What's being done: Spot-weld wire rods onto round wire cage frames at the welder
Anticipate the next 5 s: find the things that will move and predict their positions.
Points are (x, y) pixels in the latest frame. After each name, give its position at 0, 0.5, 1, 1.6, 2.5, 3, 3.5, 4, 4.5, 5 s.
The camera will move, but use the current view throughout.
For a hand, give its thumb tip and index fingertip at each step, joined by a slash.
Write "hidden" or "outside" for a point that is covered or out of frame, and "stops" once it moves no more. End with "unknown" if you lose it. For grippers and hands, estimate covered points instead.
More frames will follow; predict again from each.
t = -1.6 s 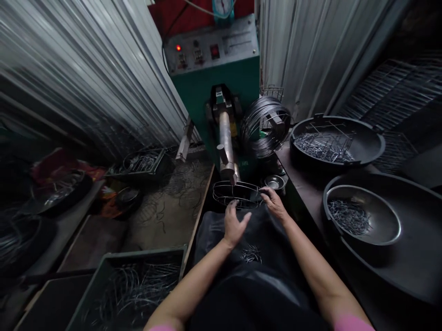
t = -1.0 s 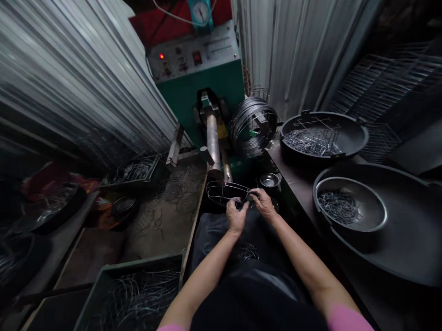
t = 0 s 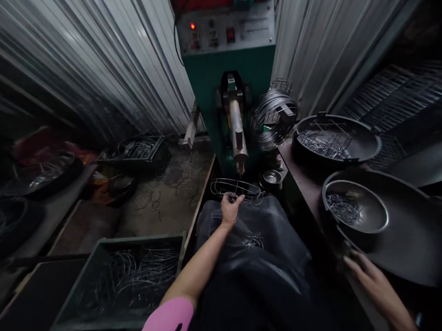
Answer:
round wire cage frame: (237, 192) (228, 189) (232, 185) (232, 179) (240, 178) (240, 182) (232, 184) (235, 180) (239, 180) (244, 183)
flat dark metal hand tool: (352, 255) (259, 186) (255, 180) (254, 172) (267, 178) (268, 171) (256, 175) (252, 168) (278, 172) (267, 178)
right hand: (344, 258)/(344, 252) (254, 191)/(257, 186) (247, 186)/(249, 181) (247, 176)/(249, 175) (261, 178)/(261, 177) (263, 174)/(266, 170) (249, 179)/(250, 176) (245, 172)/(247, 171) (275, 173)/(272, 173) (261, 183)/(261, 180)

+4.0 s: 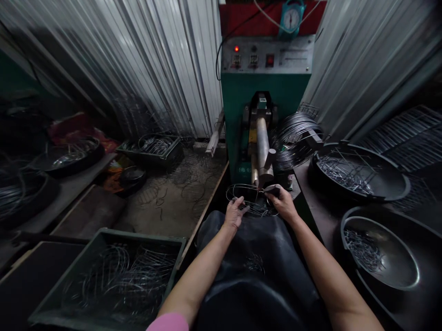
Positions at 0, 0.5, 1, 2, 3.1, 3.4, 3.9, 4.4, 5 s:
round wire cage frame: (251, 199) (255, 198) (260, 203) (256, 196) (251, 210) (249, 213) (240, 214) stops
flat dark metal hand tool: (271, 189) (297, 198) (287, 203) (272, 190) (283, 218) (276, 218) (263, 216) (267, 211) (274, 216)
left hand: (243, 198)/(239, 200) (264, 210)/(250, 205) (259, 206)/(253, 207) (249, 196)/(248, 199) (238, 209)/(240, 212) (230, 211)/(240, 216) (241, 214)/(241, 218) (243, 213)/(242, 217) (245, 214)/(242, 215)
right hand: (265, 193)/(266, 191) (295, 199)/(290, 198) (280, 208)/(279, 204) (268, 194)/(268, 193) (276, 221)/(274, 214) (269, 220)/(268, 214) (255, 216)/(256, 214) (260, 214)/(261, 204) (265, 219)/(264, 211)

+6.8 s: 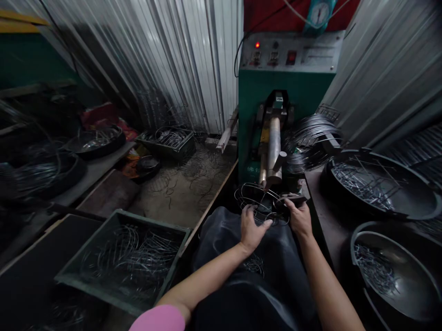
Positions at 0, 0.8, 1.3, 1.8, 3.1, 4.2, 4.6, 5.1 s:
flat dark metal hand tool: (294, 200) (292, 205) (280, 198) (278, 195) (292, 197) (280, 195) (283, 191) (304, 213)
left hand: (270, 221)/(257, 207) (268, 212)/(256, 207) (262, 207)/(251, 202) (261, 204)/(250, 201) (261, 202)/(252, 200) (245, 198)/(242, 200) (246, 196)/(246, 201) (272, 211)/(256, 203)
right hand: (285, 199)/(286, 197) (282, 207)/(284, 203) (272, 200)/(274, 196) (269, 196)/(271, 193) (286, 196)/(287, 194) (271, 197)/(273, 195) (275, 193)/(277, 191) (294, 214)/(297, 209)

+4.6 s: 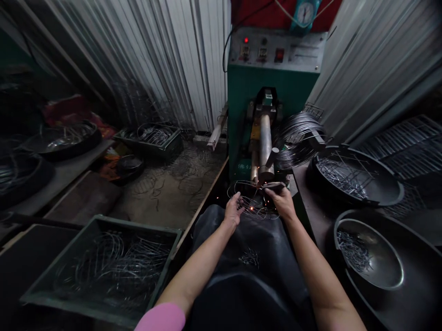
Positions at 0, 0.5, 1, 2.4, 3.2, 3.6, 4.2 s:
flat dark metal hand tool: (275, 187) (294, 206) (281, 198) (270, 186) (293, 208) (293, 205) (269, 202)
left hand: (239, 193)/(239, 197) (264, 206)/(249, 200) (253, 202)/(247, 204) (248, 194)/(245, 198) (263, 204)/(254, 203) (259, 204)/(259, 207) (244, 206)/(245, 212)
right hand: (267, 189)/(269, 186) (285, 207)/(287, 203) (273, 200)/(273, 197) (263, 189)/(264, 188) (287, 208)/(286, 203) (284, 208)/(283, 204) (265, 206)/(265, 201)

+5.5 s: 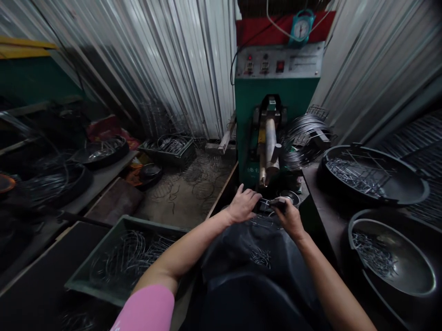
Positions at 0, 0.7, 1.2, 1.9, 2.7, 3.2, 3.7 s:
round wire cage frame: (262, 207) (263, 197) (269, 198) (260, 199) stops
flat dark metal hand tool: (278, 201) (276, 185) (301, 187) hidden hidden hidden hidden
left hand: (263, 218)/(262, 200) (259, 198)/(260, 184) (256, 197)/(261, 183) (237, 217)/(234, 210) (229, 251)/(238, 248) unknown
right hand: (273, 206)/(275, 201) (273, 188)/(275, 184) (294, 185)/(298, 182) (368, 322)/(368, 322) (276, 269)/(275, 260) (284, 271)/(285, 263) (298, 262)/(295, 257)

